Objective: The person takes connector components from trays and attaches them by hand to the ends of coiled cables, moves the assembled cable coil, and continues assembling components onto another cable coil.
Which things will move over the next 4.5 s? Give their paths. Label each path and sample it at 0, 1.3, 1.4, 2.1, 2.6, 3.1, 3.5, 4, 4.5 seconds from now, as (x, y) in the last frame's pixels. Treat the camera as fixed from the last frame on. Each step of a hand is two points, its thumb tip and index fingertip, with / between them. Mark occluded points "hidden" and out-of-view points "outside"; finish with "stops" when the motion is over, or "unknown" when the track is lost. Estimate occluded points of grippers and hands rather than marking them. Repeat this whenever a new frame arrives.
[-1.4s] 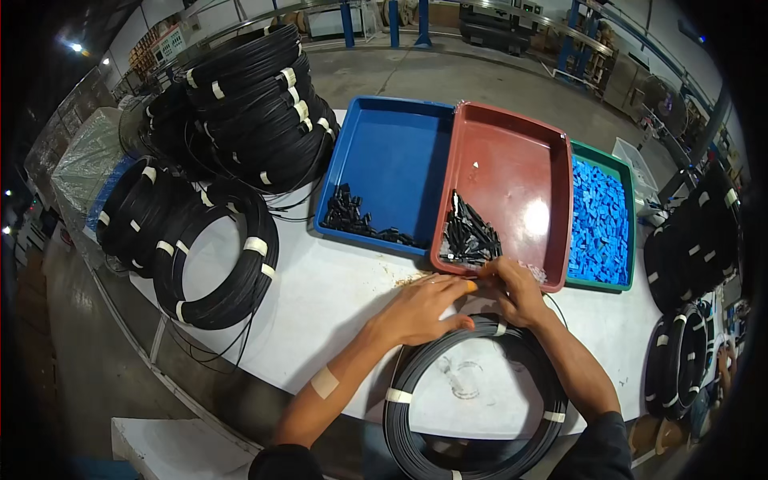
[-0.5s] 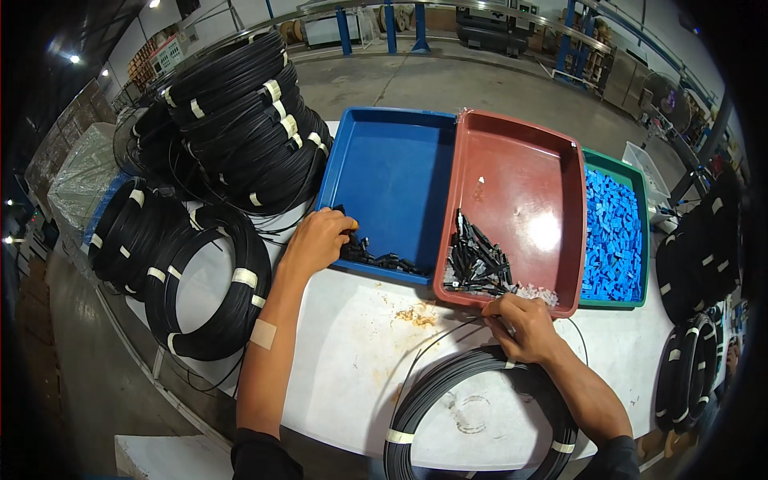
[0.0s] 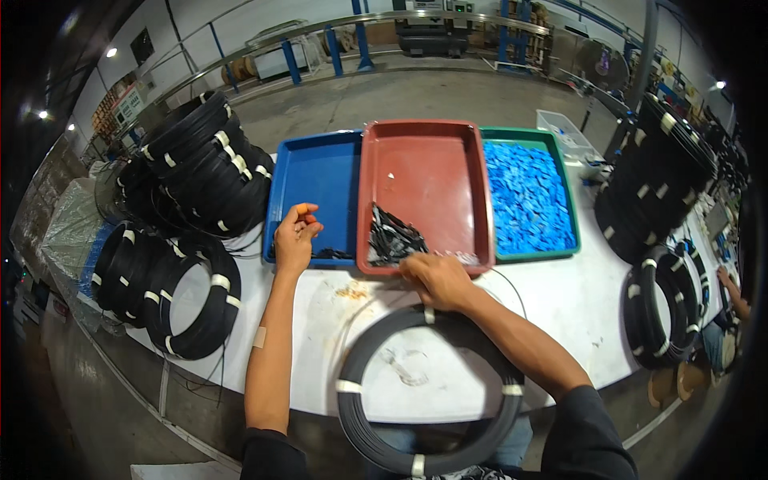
short black connector boot: (301, 223) (418, 297) (419, 298) (430, 306) hidden hidden hidden hidden hidden
long black connector body: hidden hidden hidden hidden hidden hidden hidden (412, 227) (426, 282)
left hand: (318, 228)/(317, 212) (419, 305)/(418, 286) (421, 305)/(421, 287) (427, 313)/(430, 299) (423, 313)/(424, 304) (407, 300)/(409, 279) (396, 250)/(397, 235) (409, 236)/(413, 226) (422, 289)/(417, 275)
right hand: (414, 280)/(407, 272) (450, 299)/(450, 294) (449, 300)/(449, 295) (446, 310)/(445, 301) (440, 314)/(437, 305) (438, 316)/(436, 308) (439, 325)/(436, 315) (440, 320)/(436, 309) (445, 305)/(442, 297)

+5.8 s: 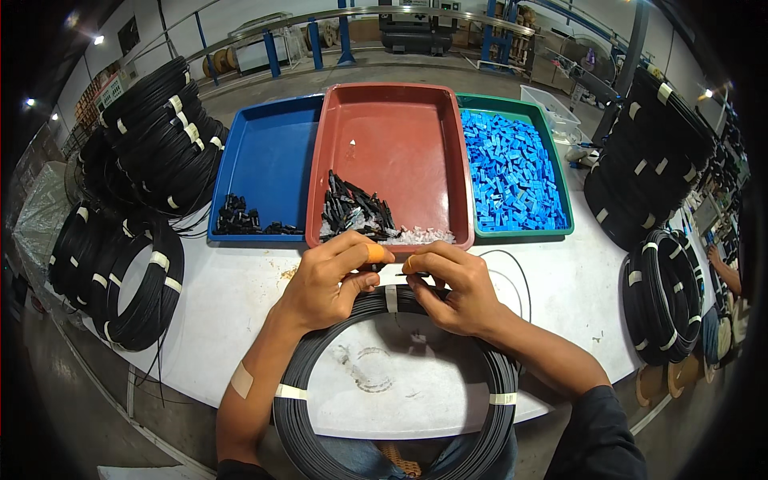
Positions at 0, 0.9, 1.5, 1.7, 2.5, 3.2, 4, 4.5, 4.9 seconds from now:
long black connector body: (372, 268) (384, 272) (385, 278) (384, 278) (371, 276) (375, 274) (397, 286) stops
left hand: (376, 275)/(388, 260) (373, 279)/(377, 262) (380, 287)/(384, 270) (380, 287)/(386, 268) (385, 281)/(378, 257) (379, 278)/(368, 270) (389, 300)/(385, 288) (387, 289)/(386, 284) (386, 290)/(384, 287)

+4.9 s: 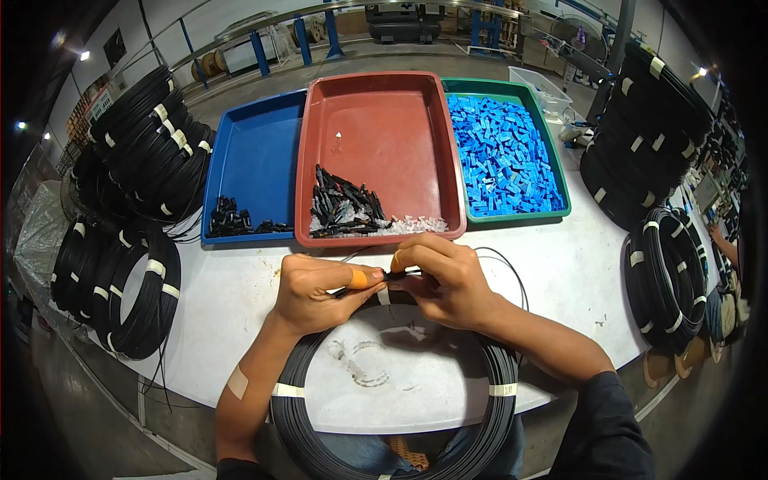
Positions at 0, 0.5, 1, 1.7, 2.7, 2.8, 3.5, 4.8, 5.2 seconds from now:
coil of black cable with tape bands: (392, 388) (393, 387) (394, 386) (394, 385) (398, 377) (399, 375) (400, 372) (389, 385) (391, 384)
short black connector boot: (397, 275) (399, 277) (410, 259) hidden hidden hidden hidden hidden hidden
long black connector body: (385, 276) (388, 279) (392, 258) (371, 262) hidden hidden hidden (385, 258) (385, 263)
left hand: (376, 282)/(374, 279) (378, 287)/(379, 284) (371, 278)/(367, 243) (363, 270)/(358, 252) (397, 221)/(403, 211) (405, 217)/(411, 207) (418, 219)/(417, 212) (358, 269)/(358, 234) (360, 270)/(364, 251)
right hand: (398, 279)/(397, 266) (394, 281)/(403, 269) (406, 272)/(401, 251) (414, 282)/(379, 260) (402, 323)/(374, 300) (401, 322)/(371, 300) (401, 322)/(371, 300) (414, 261)/(402, 249) (419, 263)/(404, 256)

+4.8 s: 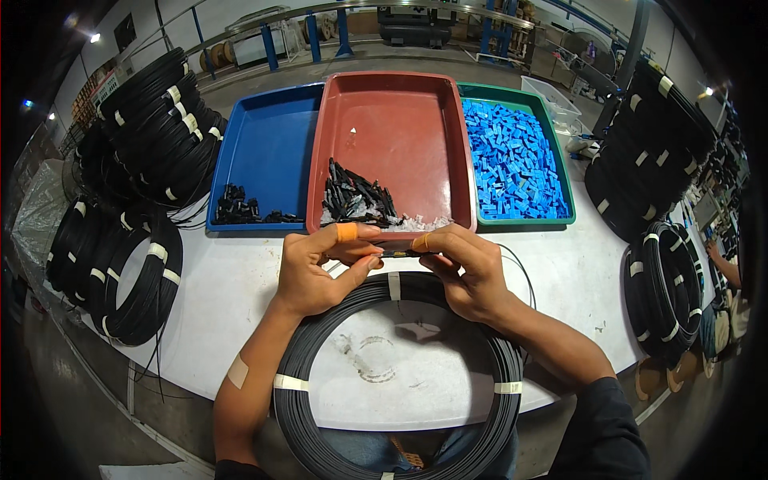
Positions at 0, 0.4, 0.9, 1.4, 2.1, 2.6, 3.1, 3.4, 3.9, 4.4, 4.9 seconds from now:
coil of black cable with tape bands: (397, 380) (398, 380) (398, 380) (400, 381) (398, 381) (405, 381) (401, 383) (405, 384) (403, 387) (406, 390) (421, 353)
long black connector body: (400, 253) (400, 258) (401, 261) (394, 279) (393, 281) (389, 279) (390, 281) (391, 288) (389, 276) hidden hidden
left hand: (371, 262)/(374, 228) (373, 263)/(380, 244) (379, 273)/(381, 249) (383, 301)/(381, 255) (386, 294)/(389, 255) (384, 298)/(378, 252) (385, 300)/(382, 256) (390, 305)/(386, 270) (386, 299)/(379, 250) (394, 200)/(391, 183) (488, 175)/(505, 172)
right hand: (427, 257)/(418, 245) (432, 261)/(419, 252) (430, 261)/(421, 250) (423, 272)/(415, 265) (422, 277)/(416, 271) (415, 278)/(409, 268) (417, 275)/(414, 268) (420, 282)/(414, 274) (417, 281)/(409, 268) (393, 289)/(386, 274) (387, 307)/(370, 281)

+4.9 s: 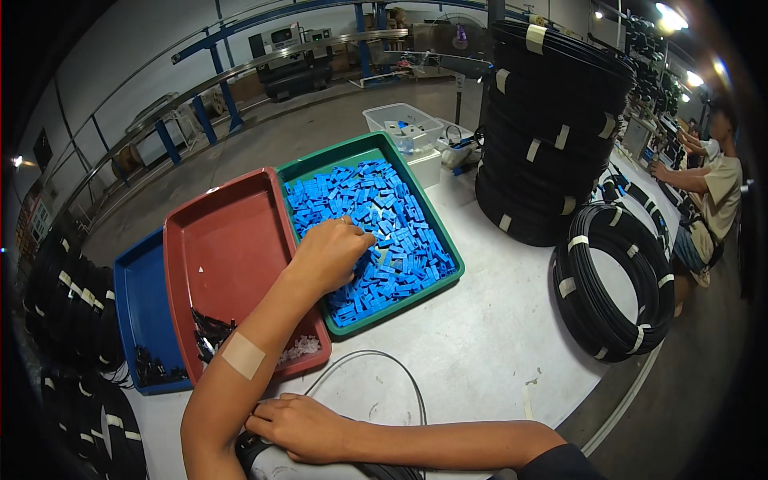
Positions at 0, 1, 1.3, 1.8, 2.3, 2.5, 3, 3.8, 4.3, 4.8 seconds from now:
coil of black cable with tape bands: (330, 468) outside outside outside outside outside outside outside outside outside
short black connector boot: hidden hidden hidden hidden hidden hidden (277, 408) (284, 400) (281, 391) hidden
long black connector body: hidden (257, 412) (256, 413) (257, 421) (250, 422) (250, 421) (261, 412) (261, 402) (262, 396) (257, 405)
blue connector housing: hidden (193, 398) (229, 404) (240, 414) (236, 413) (234, 410) (279, 453) (305, 467) (272, 450) (237, 414)
left hand: (346, 260)/(366, 246) (190, 401)/(191, 386) (224, 410)/(222, 401) (251, 430)/(239, 422) (248, 429)/(235, 417) (242, 426)/(230, 418) (228, 412)/(224, 402) (316, 470)/(301, 454) (271, 457)/(261, 451) (245, 422)/(213, 394)
right hand: (285, 436)/(256, 423) (279, 410)/(265, 403) (283, 416)/(258, 410) (294, 424)/(259, 421) (299, 431)/(252, 425) (301, 428)/(253, 424) (282, 414)/(266, 406) (283, 402)/(269, 399) (283, 396)/(268, 392) (282, 402)/(264, 400)

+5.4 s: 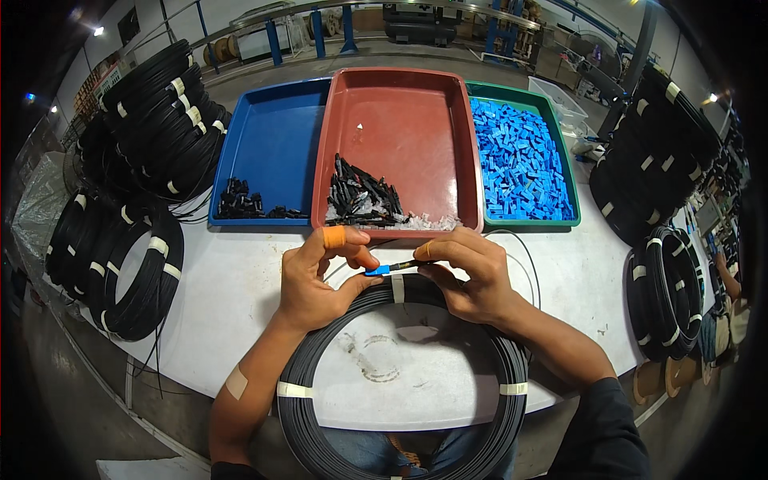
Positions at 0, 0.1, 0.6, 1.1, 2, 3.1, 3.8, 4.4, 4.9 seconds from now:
long black connector body: (403, 265) (405, 269) (408, 252) (403, 264) (403, 274) (403, 280) (399, 277) (402, 286) (396, 280)
blue connector housing: (378, 271) (382, 273) (370, 259) (376, 265) (382, 279) (396, 283) (392, 280) hidden hidden
left hand: (380, 279)/(362, 239) (383, 281)/(368, 240) (372, 269)/(350, 241) (376, 274)/(353, 248) (390, 285)/(379, 257) (394, 293)/(391, 278) (391, 289)/(384, 277) (382, 295)/(391, 288) (384, 291)/(381, 280)
right hand: (428, 270)/(421, 256) (428, 271)/(418, 259) (429, 263)/(429, 247) (430, 269)/(423, 256) (412, 279)/(423, 260) (424, 281)/(420, 272) (415, 282)/(418, 270) (408, 287)/(407, 280) (415, 285)/(414, 271)

